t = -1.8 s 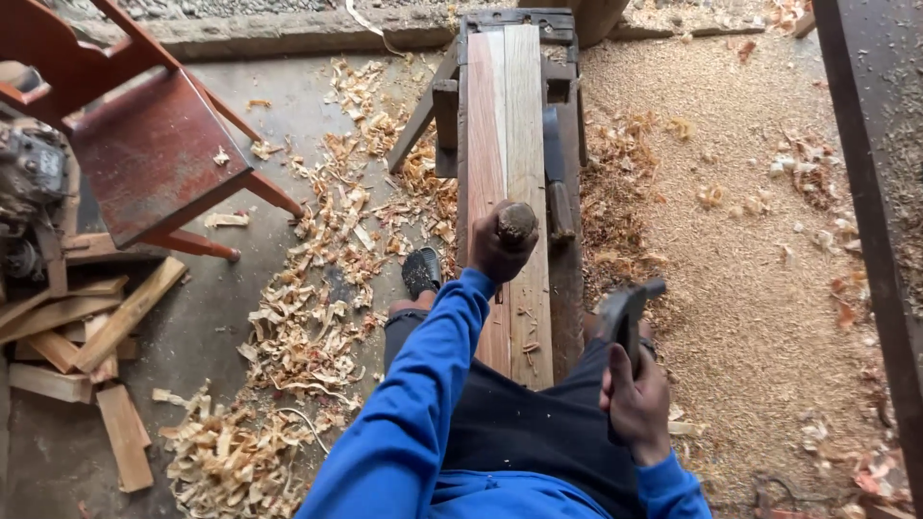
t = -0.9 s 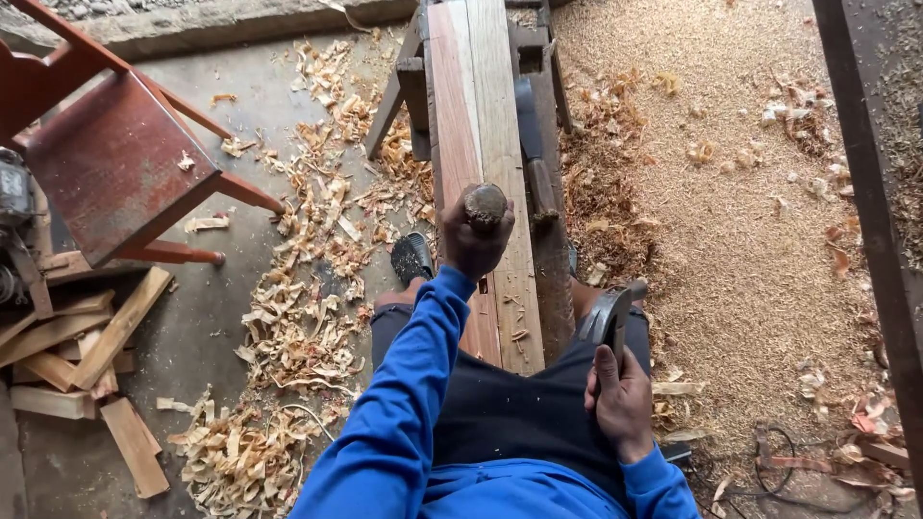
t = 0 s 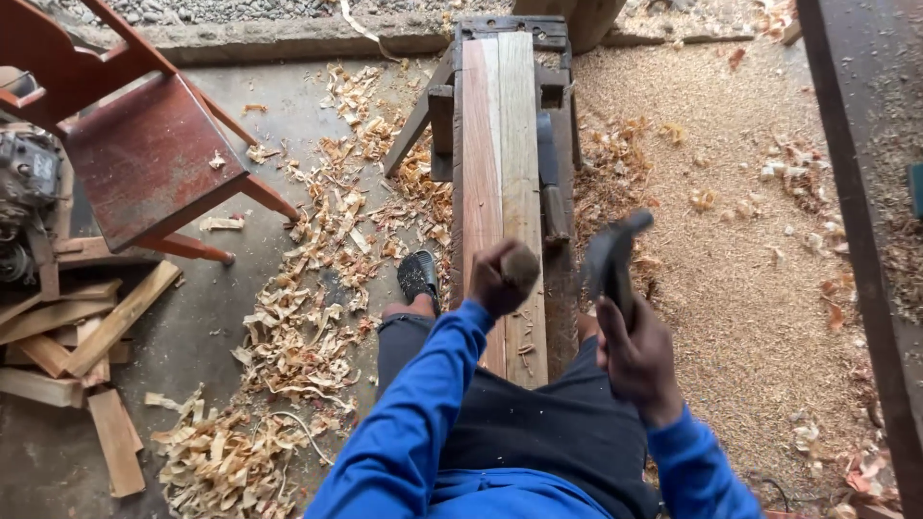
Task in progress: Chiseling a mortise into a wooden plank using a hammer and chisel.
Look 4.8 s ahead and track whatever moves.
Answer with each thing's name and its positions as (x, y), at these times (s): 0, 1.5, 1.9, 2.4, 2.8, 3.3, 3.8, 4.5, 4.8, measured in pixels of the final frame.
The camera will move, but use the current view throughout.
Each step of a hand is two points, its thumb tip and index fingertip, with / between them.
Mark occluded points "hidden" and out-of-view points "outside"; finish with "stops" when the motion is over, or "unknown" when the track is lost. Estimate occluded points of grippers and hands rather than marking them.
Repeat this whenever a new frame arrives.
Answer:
claw hammer with black handle: (616, 285) (645, 383) (630, 374) (685, 104) (566, 117) (570, 59) (589, 46) (634, 358) (646, 390)
narrow chisel with wooden handle: (509, 280) (468, 204) (502, 226) (499, 221) (501, 227) (505, 229) (506, 236) (474, 280) (460, 274)
left hand: (529, 251)/(521, 265) (467, 169)/(480, 176) (511, 213)/(507, 206) (522, 195)/(500, 188) (522, 204)/(499, 195) (523, 207)/(505, 203) (525, 218)/(502, 216) (510, 282)/(493, 265) (490, 253)/(491, 246)
right hand: (602, 302)/(599, 314) (653, 368)/(633, 387) (633, 363)/(616, 383) (678, 122)/(654, 128) (566, 130)/(595, 160) (561, 66)/(577, 86) (559, 72)/(579, 98) (622, 351)/(623, 370) (637, 382)/(630, 397)

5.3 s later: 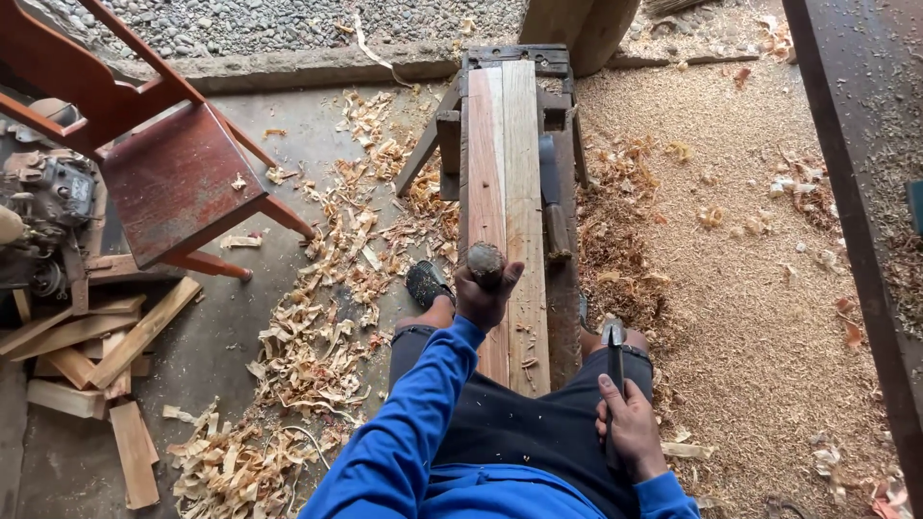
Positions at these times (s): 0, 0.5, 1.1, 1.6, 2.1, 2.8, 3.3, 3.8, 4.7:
claw hammer with black handle: (614, 378) (602, 344) (547, 218) (603, 325) (608, 383) (611, 376) (601, 371) (530, 421) (624, 385)
narrow chisel with wooden handle: (486, 281) (479, 283) (494, 285) (498, 263) (510, 380) (470, 302) (484, 335) (489, 343) (510, 335)
left hand: (518, 264)/(509, 274) (512, 263)/(502, 270) (520, 268)/(511, 268) (528, 234)/(521, 239) (544, 409)/(529, 404) (502, 286)/(486, 288) (515, 325)/(503, 331) (520, 335)/(510, 339) (526, 373)/(536, 371)
right hand: (604, 378)/(603, 394) (594, 355)/(590, 362) (553, 301)/(568, 276) (594, 346)/(593, 351) (604, 386)/(597, 402) (608, 377)/(598, 392) (594, 390)/(598, 380) (543, 432)/(542, 397) (609, 407)/(614, 428)

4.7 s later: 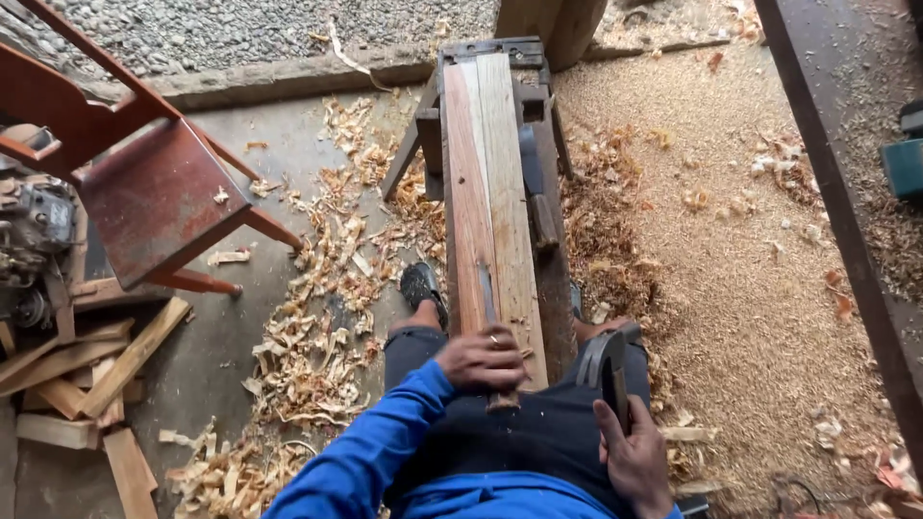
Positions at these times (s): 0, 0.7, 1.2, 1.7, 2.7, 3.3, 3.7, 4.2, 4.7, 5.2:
claw hammer with black handle: (613, 382) (608, 379) (608, 446) (588, 481) (575, 397) outside (581, 499) (566, 425) (554, 471) (523, 422)
narrow chisel with wooden handle: (495, 340) (467, 334) (499, 362) (503, 364) (499, 359) (499, 371) (504, 371) (489, 267) (496, 368) (494, 362)
left hand: (514, 378)/(523, 374) (499, 337)/(476, 321) (523, 384)/(518, 375) (518, 389)/(522, 373) (517, 393)/(523, 385) (517, 398)/(519, 377) (518, 393)/(521, 377) (514, 269)/(508, 251) (508, 402)/(515, 377) (504, 376)/(516, 365)
right hand: (600, 405)/(607, 427) (595, 401)/(598, 419) (611, 441)/(604, 429) (554, 430)/(561, 404) (577, 427)/(589, 415) (568, 475)/(570, 460) (562, 504)/(564, 476) (553, 445)/(565, 432) (552, 498)/(562, 474) (537, 442)/(550, 418)

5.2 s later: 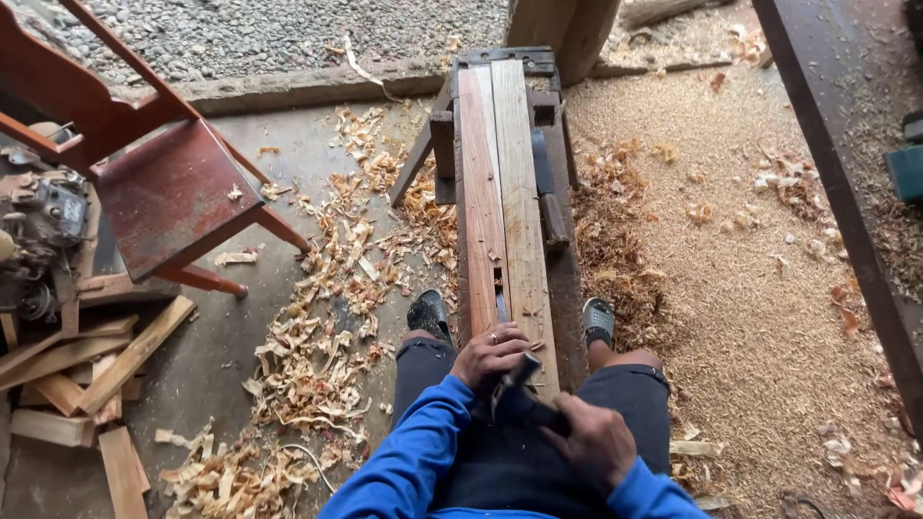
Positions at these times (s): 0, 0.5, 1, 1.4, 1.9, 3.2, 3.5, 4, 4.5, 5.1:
claw hammer with black handle: (534, 407) (548, 412) (579, 428) (570, 493) (535, 408) (604, 377) (599, 372) (588, 360) (604, 314) (645, 283)
narrow chisel with wooden handle: (506, 346) (507, 354) (505, 303) (506, 345) (506, 347) (486, 239) (489, 257) (498, 254) (496, 250) (493, 257)
left hand: (516, 360)/(529, 349) (528, 365)/(528, 355) (515, 291)/(501, 307) (515, 373)/(526, 370) (519, 371)/(526, 363) (518, 217)/(502, 228) (521, 241)/(505, 253) (529, 232)/(517, 233) (526, 230)/(515, 228) (521, 238)/(506, 241)
right hand: (547, 427)/(560, 403) (544, 426)/(565, 417) (569, 441)/(583, 429) (565, 472)/(567, 449) (558, 414)/(559, 402) (588, 386)/(597, 398) (582, 384)/(592, 394) (569, 372)/(576, 380) (588, 330)/(587, 335) (607, 308)/(612, 288)

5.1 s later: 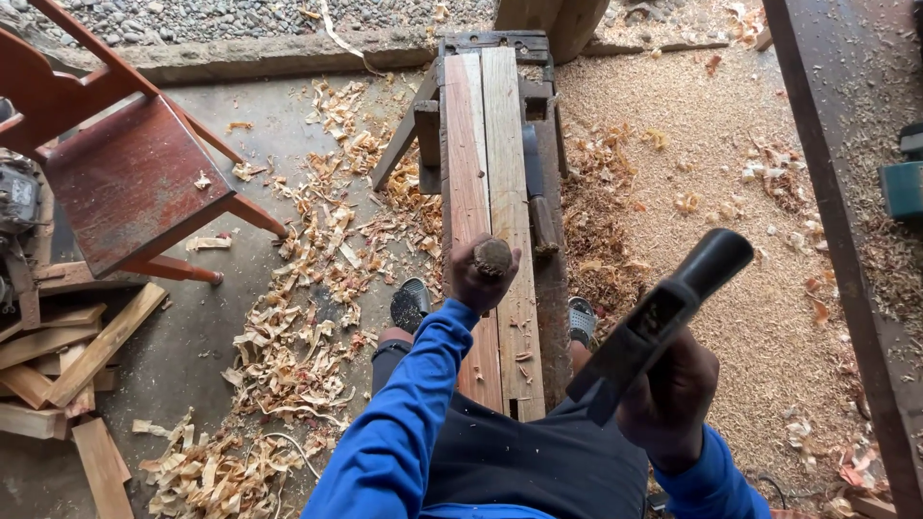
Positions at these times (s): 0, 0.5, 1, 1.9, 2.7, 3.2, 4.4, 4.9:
claw hammer with black handle: (656, 332) (678, 256) (603, 346) (522, 256) (602, 335) (569, 287) (717, 152) (618, 101)
narrow chisel with wooden handle: (489, 271) (490, 263) (494, 300) (482, 265) (486, 319) (481, 300) (487, 236) (485, 232)
left hand: (519, 252)/(502, 254) (518, 254)/(507, 240) (529, 296)/(509, 284) (508, 246)/(501, 237) (521, 323)/(504, 326) (516, 284)/(498, 292) (515, 208)/(507, 210) (506, 205)/(499, 204)
right hand: (615, 359)/(619, 331) (572, 326)/(604, 305) (586, 365)/(581, 369) (524, 283)/(538, 271) (592, 345)/(588, 371) (562, 283)/(559, 302) (660, 185)/(640, 192) (542, 159)/(530, 167)

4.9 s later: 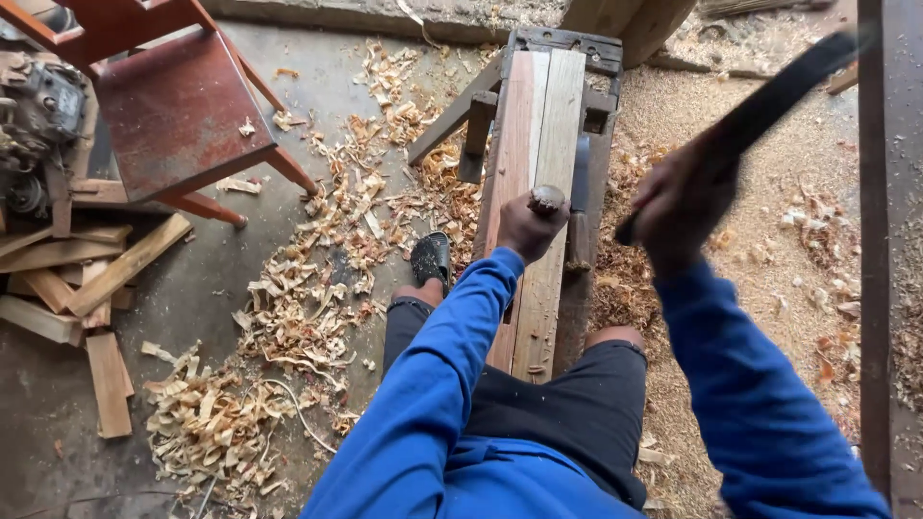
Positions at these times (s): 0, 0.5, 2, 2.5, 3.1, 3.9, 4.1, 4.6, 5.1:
claw hammer with black handle: (736, 137) (622, 352) (631, 382) (630, 376) (635, 379) (626, 378) (630, 385) (628, 377) (634, 369)
narrow chisel with wooden handle: (538, 225) (533, 302) (535, 238) (539, 232) (464, 231) (590, 263) hidden hidden hidden
wide chisel with wooden handle: (578, 208) (578, 208) (578, 208) (578, 208) (578, 208) (578, 208) (578, 208) (578, 208) (601, 162)
left hand: (567, 204)/(558, 200) (572, 289)/(549, 295) (570, 217)/(557, 207) (573, 209)/(564, 199) (495, 183)/(485, 197) (625, 243)/(601, 209) (622, 270)/(626, 234) (580, 285)/(626, 248) (643, 185)/(646, 146)
right hand: (638, 179)/(616, 180) (611, 349)/(606, 365) (636, 356)/(617, 378) (635, 352)/(615, 373) (641, 352)/(621, 371) (633, 354)/(613, 377) (638, 362)/(617, 381) (640, 354)/(615, 369) (648, 348)/(622, 361)

